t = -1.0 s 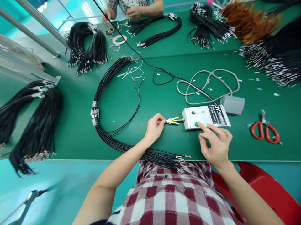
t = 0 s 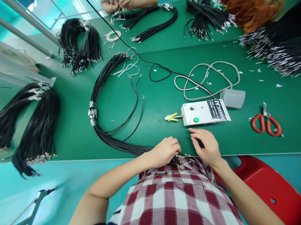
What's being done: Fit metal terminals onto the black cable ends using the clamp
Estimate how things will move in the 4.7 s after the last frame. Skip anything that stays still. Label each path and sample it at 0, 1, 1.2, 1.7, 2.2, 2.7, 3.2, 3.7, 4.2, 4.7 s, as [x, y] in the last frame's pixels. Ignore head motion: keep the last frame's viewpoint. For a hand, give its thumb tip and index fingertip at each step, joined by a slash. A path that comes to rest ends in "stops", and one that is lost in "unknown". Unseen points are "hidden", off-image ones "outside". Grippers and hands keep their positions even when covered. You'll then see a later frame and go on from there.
black cable with metal tip: [181, 154] [175, 136] [176, 134] [174, 134] [175, 134] [172, 132] [157, 124] [158, 122] [154, 142] [154, 135]
left hand: [180, 151]/[181, 154] [179, 136]/[177, 138] [179, 136]/[177, 138] [177, 135]/[175, 134] [177, 132]/[174, 133] [171, 130]/[171, 133] [161, 120]/[160, 123] [164, 117]/[163, 120] [165, 118]/[163, 120] [146, 107]/[143, 110]
right hand: [193, 138]/[190, 137] [183, 133]/[182, 134] [186, 130]/[183, 132] [177, 132]/[177, 133] [176, 134]/[177, 137] [176, 132]/[176, 130] [175, 117]/[175, 117] [176, 115]/[175, 118] [200, 128]/[198, 128] [200, 132]/[198, 133]

